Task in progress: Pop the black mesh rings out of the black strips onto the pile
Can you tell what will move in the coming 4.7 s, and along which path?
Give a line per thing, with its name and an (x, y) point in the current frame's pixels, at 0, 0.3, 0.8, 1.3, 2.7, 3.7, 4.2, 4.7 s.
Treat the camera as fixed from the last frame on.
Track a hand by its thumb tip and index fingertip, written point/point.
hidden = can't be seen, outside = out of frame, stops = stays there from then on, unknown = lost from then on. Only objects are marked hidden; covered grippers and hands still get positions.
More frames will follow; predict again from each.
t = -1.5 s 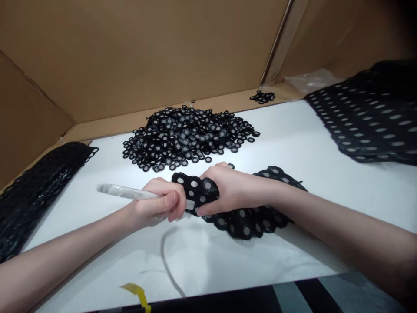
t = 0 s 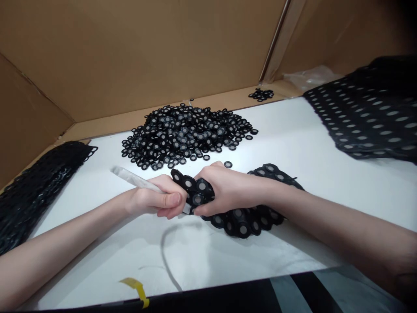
white pen-shaped tool: (151, 189) (148, 187) (147, 191) (149, 185) (142, 187) (141, 182) (140, 174) (134, 184)
black strip of mesh rings: (237, 208) (235, 208) (235, 208) (237, 205) (230, 203) stops
left hand: (186, 196)/(165, 219) (180, 193)/(161, 215) (184, 198)/(162, 221) (172, 186)/(158, 212) (180, 181)/(171, 197) (177, 177)/(170, 197) (165, 168)/(163, 191) (178, 185)/(161, 204)
right hand: (195, 214)/(210, 199) (197, 212)/(213, 197) (196, 212)/(213, 196) (199, 213)/(212, 194) (191, 177)/(196, 180) (186, 188)/(191, 178) (186, 188)/(194, 181) (188, 188)/(193, 183)

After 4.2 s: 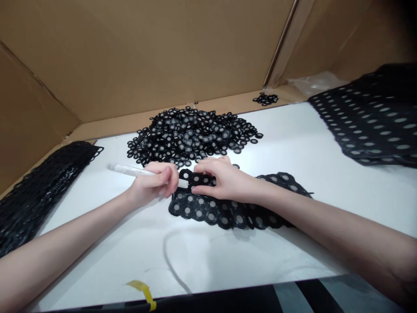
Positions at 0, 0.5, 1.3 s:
white pen-shaped tool: (148, 175) (143, 184) (145, 184)
left hand: (173, 169)/(169, 192) (186, 186)/(167, 205) (183, 184)/(165, 205)

